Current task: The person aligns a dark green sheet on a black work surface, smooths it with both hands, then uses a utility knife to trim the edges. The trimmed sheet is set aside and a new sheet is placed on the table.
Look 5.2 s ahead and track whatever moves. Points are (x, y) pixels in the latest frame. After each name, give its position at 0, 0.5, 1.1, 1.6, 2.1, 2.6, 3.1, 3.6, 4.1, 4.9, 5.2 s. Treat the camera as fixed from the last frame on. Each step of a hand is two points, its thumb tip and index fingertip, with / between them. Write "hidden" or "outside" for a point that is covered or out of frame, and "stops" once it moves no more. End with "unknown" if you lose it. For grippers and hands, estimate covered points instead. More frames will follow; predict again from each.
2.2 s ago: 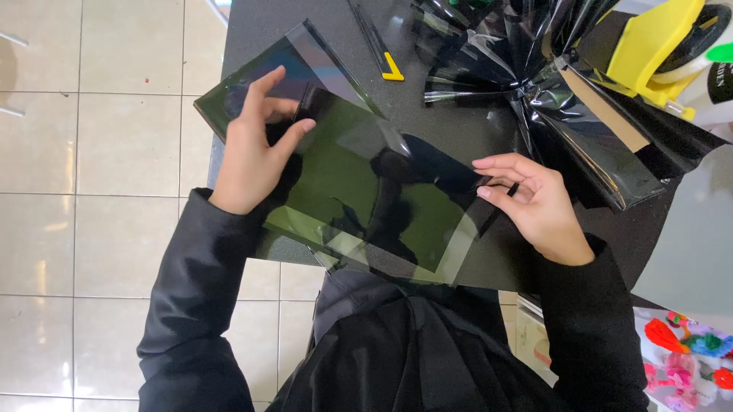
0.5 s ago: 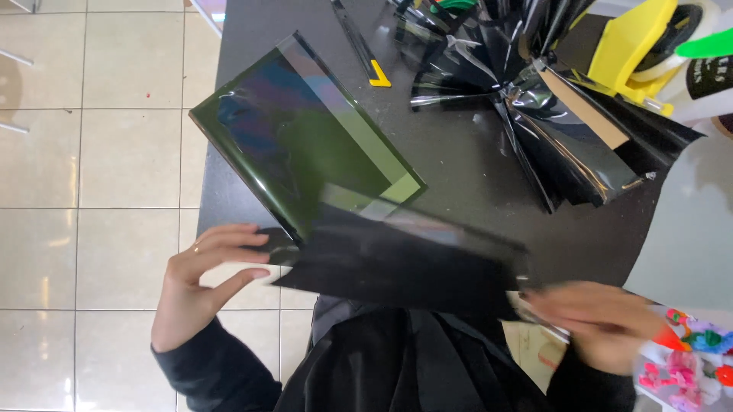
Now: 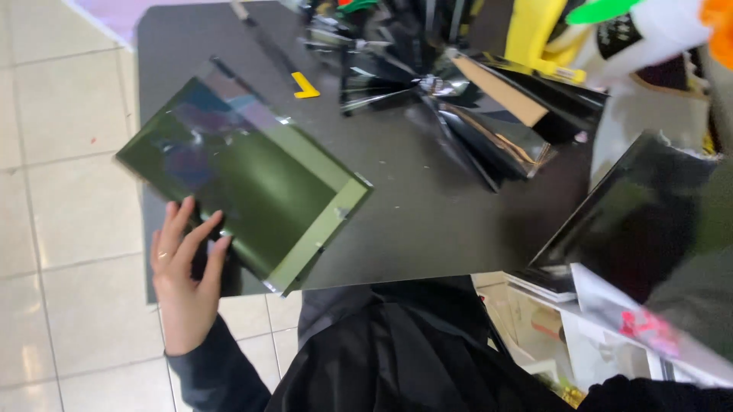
dark glossy folded wrapping sheet with clear border: (527, 221) (710, 172) (622, 176) stops
dark green glossy folded wrapping sheet: (246, 177) (246, 177) (246, 177) (246, 177) (216, 163) (298, 250) (337, 240) (346, 231) (347, 234) (330, 240) (336, 241)
left hand: (224, 240)/(218, 217) (229, 242)/(213, 213) (322, 269)/(273, 213) (198, 224)/(154, 222) (189, 237)/(161, 219) (158, 317)/(204, 250) (219, 240)/(227, 218) (220, 221)/(232, 213) (199, 211)/(229, 203) (190, 225)/(211, 216) (192, 225)/(211, 216)

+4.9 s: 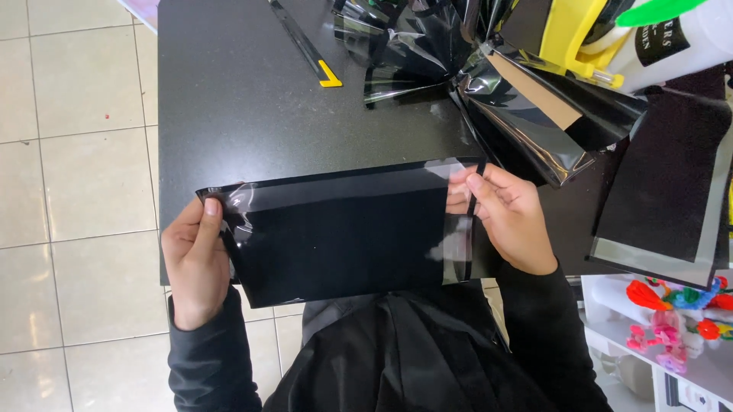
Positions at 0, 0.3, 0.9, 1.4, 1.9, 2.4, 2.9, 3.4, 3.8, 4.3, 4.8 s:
dark green glossy folded wrapping sheet: (347, 232) (352, 233) (352, 231) (337, 201) (324, 190) stops
left hand: (209, 206)/(229, 199) (211, 206)/(230, 198) (214, 206)/(232, 204) (223, 159)/(217, 161) (228, 139)/(216, 125) (226, 142)/(241, 155) (274, 219)/(252, 151) (271, 237)/(289, 193) (299, 243)/(297, 211) (307, 258)/(299, 204) (308, 258)/(296, 193)
right hand: (472, 178)/(453, 177) (473, 176)/(455, 177) (471, 173)/(452, 174) (437, 141)/(437, 125) (422, 141)/(412, 139) (418, 146)/(410, 145) (377, 229)/(385, 154) (376, 236)/(369, 181) (367, 249)/(353, 197) (362, 255)/(357, 196) (358, 259)/(357, 195)

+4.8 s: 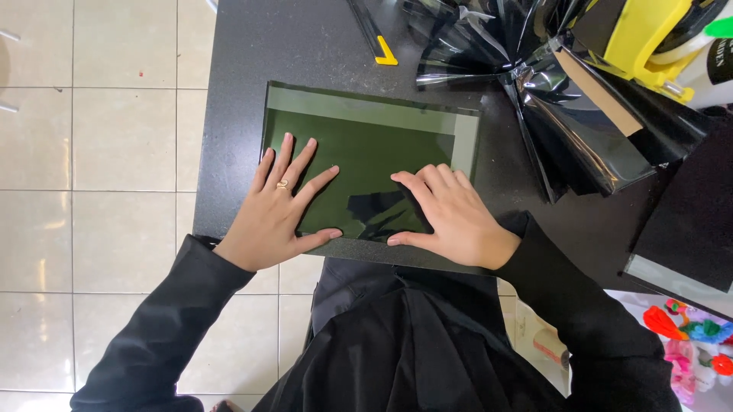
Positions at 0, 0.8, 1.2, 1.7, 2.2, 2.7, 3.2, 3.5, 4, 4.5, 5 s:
left hand: (342, 234)/(339, 167) (396, 232)/(396, 177) (399, 232)/(391, 175) stops
right hand: (389, 243)/(397, 178) (396, 239)/(398, 177) (397, 241)/(398, 176) (398, 239)/(396, 176) (424, 217)/(429, 160) (425, 218)/(429, 160) (425, 217)/(428, 160) (426, 217)/(429, 158) (426, 215)/(427, 158) (391, 234)/(387, 178) (398, 235)/(398, 176)

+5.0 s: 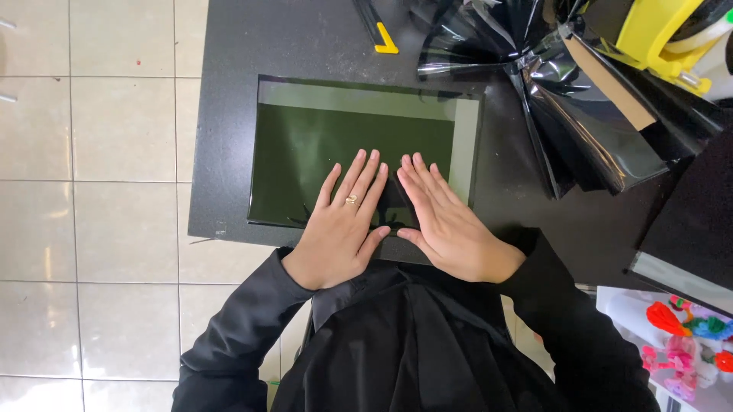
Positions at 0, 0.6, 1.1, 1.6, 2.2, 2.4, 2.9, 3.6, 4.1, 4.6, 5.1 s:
left hand: (391, 226)/(387, 167) (379, 233)/(380, 168) (301, 228)/(276, 155) (255, 223)/(212, 174) (377, 274)/(391, 239) (365, 271)/(372, 233) (291, 258)/(270, 225) (350, 261)/(365, 229) (356, 262)/(367, 230) (354, 260)/(365, 229) (350, 257)/(364, 228)
right hand: (396, 231)/(396, 171) (395, 235)/(396, 170) (394, 233)/(395, 171) (395, 233)/(394, 171) (393, 233)/(391, 171) (394, 233)/(391, 172) (395, 232)/(395, 172) (393, 234)/(390, 174) (408, 233)/(395, 208) (370, 266)/(373, 242) (424, 269)/(425, 242)

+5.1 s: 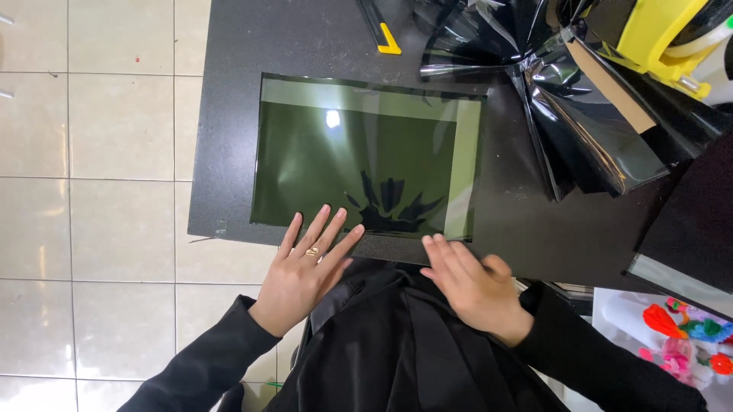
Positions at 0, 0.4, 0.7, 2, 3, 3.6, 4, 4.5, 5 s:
dark green glossy folded wrapping sheet: (365, 158) (366, 159) (365, 160) (371, 160) (370, 160) (368, 160) (366, 159) (350, 174) (304, 172)
left hand: (351, 258)/(366, 228) (354, 265)/(365, 227) (374, 278)/(384, 235) (335, 267)/(332, 226) (361, 237)/(363, 229) (363, 239)/(367, 230) (367, 238)/(370, 226) (360, 248)/(367, 241) (311, 233)/(310, 218)
right hand: (425, 270)/(427, 243) (446, 266)/(456, 244) (446, 265)/(455, 245) (407, 271)/(410, 238) (411, 274)/(408, 238) (413, 254)/(408, 237) (383, 235)/(378, 230) (389, 243)/(386, 236) (509, 207)/(508, 211)

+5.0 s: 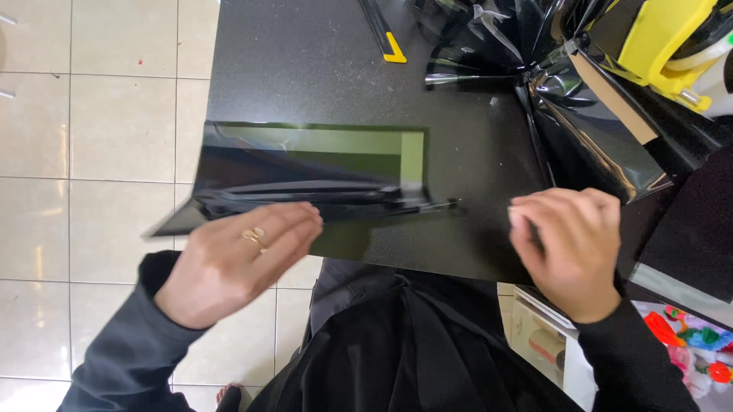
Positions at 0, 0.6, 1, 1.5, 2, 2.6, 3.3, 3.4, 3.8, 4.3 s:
dark green glossy folded wrapping sheet: (312, 177) (332, 196) (383, 221) (339, 203) (251, 163) (294, 151) (308, 151) (308, 152) (309, 163) (308, 148)
left hand: (317, 238)/(316, 223) (329, 265)/(330, 246) (279, 279)/(280, 250) (118, 225)/(121, 210) outside/(226, 321) (334, 244)/(339, 213) (257, 167)/(240, 115) (245, 168)/(224, 122) (227, 223)/(225, 197) (245, 199)/(242, 173)
right hand: (512, 215)/(511, 218) (439, 234)/(437, 239) (546, 232)/(537, 231) (585, 72)/(549, 89) unknown

